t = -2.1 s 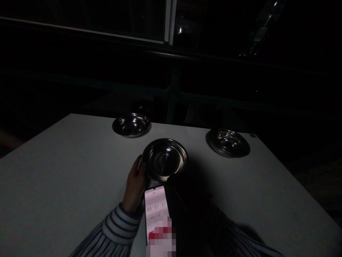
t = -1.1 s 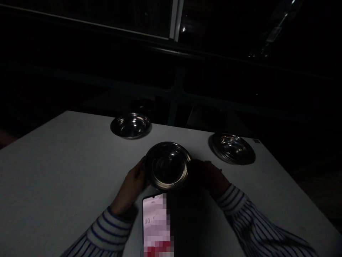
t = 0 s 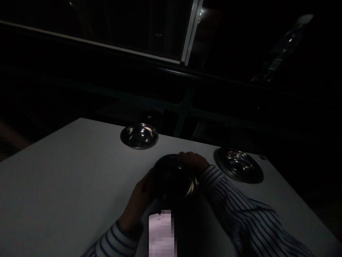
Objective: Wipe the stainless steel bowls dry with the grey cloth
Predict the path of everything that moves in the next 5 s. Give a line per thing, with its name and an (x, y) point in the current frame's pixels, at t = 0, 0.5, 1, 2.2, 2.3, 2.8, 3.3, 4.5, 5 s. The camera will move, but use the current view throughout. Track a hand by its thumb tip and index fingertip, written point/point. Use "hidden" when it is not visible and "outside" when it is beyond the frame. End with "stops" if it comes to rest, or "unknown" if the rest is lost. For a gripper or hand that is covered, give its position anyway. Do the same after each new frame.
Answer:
stainless steel bowl: (176, 178) (171, 170) (176, 168) (183, 168) (182, 167) (193, 168) stops
grey cloth: (181, 161) (165, 170) (210, 168) (225, 177) (224, 176) (212, 171) (204, 156) (208, 161) (202, 155)
left hand: (157, 175)/(159, 165) (155, 174)/(155, 165) (163, 176)/(159, 167) (170, 175)/(162, 164) (169, 173)/(163, 164) (200, 167)/(200, 167) (206, 148)/(205, 151) (201, 145)/(202, 145) (200, 148)/(197, 143)
right hand: (183, 163)/(178, 158) (164, 175)/(157, 167) (213, 166)/(203, 157) (231, 175)/(224, 168) (230, 174)/(223, 167) (217, 172)/(207, 160) (210, 165)/(206, 149) (225, 153)/(217, 149) (220, 160)/(218, 148)

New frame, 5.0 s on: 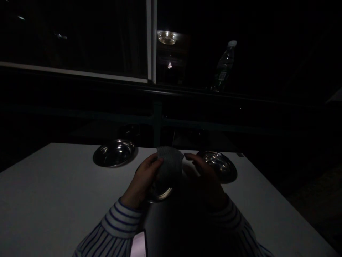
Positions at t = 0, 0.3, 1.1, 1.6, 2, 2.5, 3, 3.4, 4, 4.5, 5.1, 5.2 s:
grey cloth: (170, 166) (168, 164) (173, 164) (177, 170) (185, 178) (189, 181) (195, 171) (194, 167) (177, 167) (173, 162) (176, 168) (176, 169)
left hand: (166, 159)/(166, 153) (168, 157)/(171, 153) (173, 168)/(173, 159) (168, 166)/(169, 160) (168, 172)/(171, 170) (174, 174)/(177, 163) (181, 197)/(186, 163) (182, 195)/(187, 167) (173, 164)/(172, 163) (172, 160)/(166, 160) (179, 172)/(178, 166) (177, 171)/(178, 166)
right hand: (185, 168)/(184, 156) (171, 181)/(167, 166) (178, 171)/(171, 166) (193, 162)/(187, 159) (204, 159)/(200, 154) (204, 162)/(198, 155) (208, 158)/(206, 149) (206, 157)/(204, 147) (195, 159)/(199, 147) (177, 175)/(173, 172) (181, 170)/(173, 168) (182, 170)/(174, 167)

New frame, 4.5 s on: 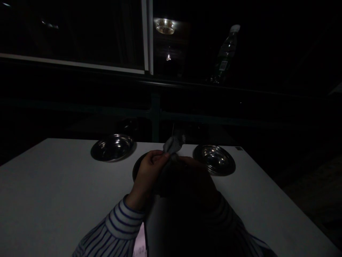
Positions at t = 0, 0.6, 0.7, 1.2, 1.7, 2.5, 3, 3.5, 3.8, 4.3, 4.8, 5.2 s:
grey cloth: (172, 155) (174, 162) (174, 162) (171, 169) (172, 165) (182, 162) (186, 171) (172, 175) (177, 179) (177, 170) (175, 166) (175, 179)
left hand: (170, 153)/(164, 153) (177, 165)/(176, 160) (175, 164)/(177, 160) (158, 150)/(162, 154) (147, 145)/(144, 143) (152, 149)/(150, 155) (173, 165)/(173, 173) (166, 155)/(171, 156) (169, 157)/(174, 156) (176, 166)/(176, 161) (167, 155)/(167, 156) (168, 168)/(169, 167)
right hand: (175, 168)/(171, 166) (179, 163)/(171, 161) (180, 163)/(172, 160) (195, 152)/(193, 149) (205, 150)/(200, 146) (217, 144)/(215, 147) (208, 152)/(204, 150) (187, 181)/(179, 168) (183, 166)/(182, 166) (185, 158)/(183, 159) (181, 152)/(174, 148) (184, 171)/(179, 157)

